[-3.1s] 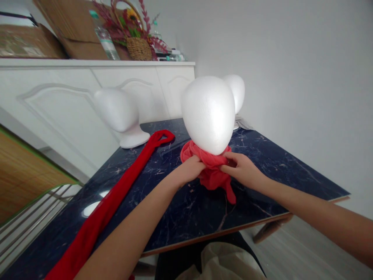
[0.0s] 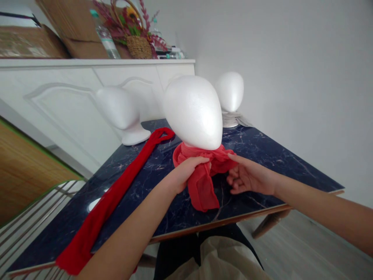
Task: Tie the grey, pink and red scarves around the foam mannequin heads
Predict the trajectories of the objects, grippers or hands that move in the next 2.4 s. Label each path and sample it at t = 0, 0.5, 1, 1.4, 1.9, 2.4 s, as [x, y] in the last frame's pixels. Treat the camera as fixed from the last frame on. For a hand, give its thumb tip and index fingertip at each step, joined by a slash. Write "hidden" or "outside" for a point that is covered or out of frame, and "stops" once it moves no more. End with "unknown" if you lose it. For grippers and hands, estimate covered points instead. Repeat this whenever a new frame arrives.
pink scarf: [206, 170] [200, 163] [205, 170] [205, 171] [226, 150] [240, 141]
white foam mannequin head: [194, 115] [194, 115] [194, 115] [191, 114] [232, 90] [251, 101]
left hand: [211, 160]/[210, 168] [212, 175]/[211, 185] [205, 176]/[196, 188] [193, 160]/[179, 139] [234, 132]/[221, 112] [248, 125]/[242, 112]
right hand: [225, 155]/[226, 172] [217, 152]/[215, 159] [219, 146]/[222, 162] [216, 157]/[218, 135] [233, 134]/[234, 116] [248, 127]/[255, 112]

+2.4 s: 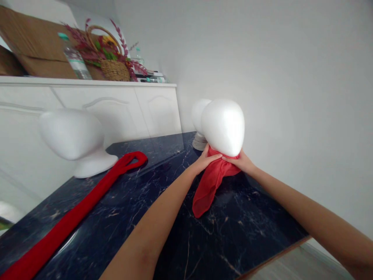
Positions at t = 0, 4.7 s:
pink scarf: [217, 171] [208, 176]
white foam mannequin head: [224, 129] [214, 130]
left hand: [223, 155]/[217, 139] [48, 104]/[63, 100]
right hand: [223, 157]/[229, 139] [192, 162]/[200, 150]

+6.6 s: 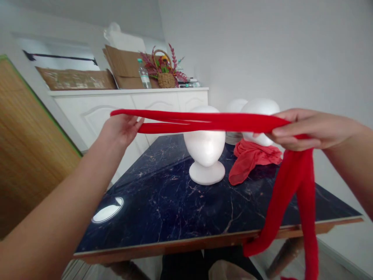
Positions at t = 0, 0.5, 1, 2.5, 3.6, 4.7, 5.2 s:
long red scarf: [256, 123] [245, 123] [243, 170] [233, 170] [217, 182] [205, 187] [206, 198]
left hand: [135, 115]/[132, 109] [158, 126]/[166, 117] unknown
right hand: [267, 131]/[275, 142] [234, 94]/[233, 92] [230, 149]/[232, 147] [207, 178]/[211, 180] [226, 166]/[224, 165] stops

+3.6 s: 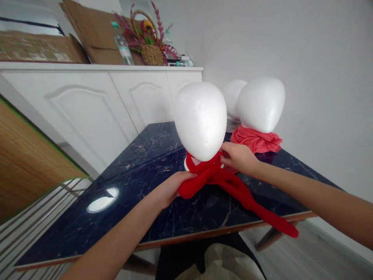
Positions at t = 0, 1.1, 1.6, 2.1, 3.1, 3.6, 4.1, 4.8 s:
long red scarf: [213, 173] [199, 179] [201, 191] [213, 189] [215, 191] [219, 190] [215, 177] outside
white foam mannequin head: [201, 124] [201, 124] [201, 124] [201, 124] [201, 124] [201, 124] [204, 124] outside
left hand: [200, 175]/[203, 179] [175, 193]/[174, 214] outside/[190, 257] [194, 268]/[198, 253] [222, 165]/[223, 171] [217, 174]/[215, 185] [196, 163]/[193, 145] outside/[354, 104]
right hand: [222, 156]/[221, 154] [221, 154]/[219, 151] [220, 154]/[221, 153] [224, 160]/[225, 156] [215, 196]/[218, 197] [222, 194]/[227, 192] [204, 162]/[210, 138] outside

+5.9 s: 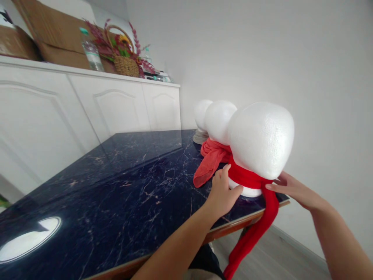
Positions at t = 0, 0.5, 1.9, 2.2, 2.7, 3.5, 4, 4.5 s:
long red scarf: [269, 194] [266, 189] [171, 181] [169, 184] [169, 188] [172, 194] [163, 199] [162, 203]
white foam mannequin head: [261, 143] [260, 144] [143, 119] [145, 136] stops
left hand: [241, 187]/[231, 165] [224, 227]/[226, 206] [153, 169]/[146, 154] [151, 178]/[144, 162] [148, 193]/[158, 180] [160, 184]/[163, 180] [148, 191]/[155, 184] [151, 190]/[152, 188]
right hand: [265, 182]/[257, 167] [265, 181]/[269, 170] [149, 159]/[166, 131] [156, 164]/[163, 143] [170, 161]/[175, 165] [174, 158]/[176, 161] [175, 159]/[178, 162] [166, 180]/[165, 183]

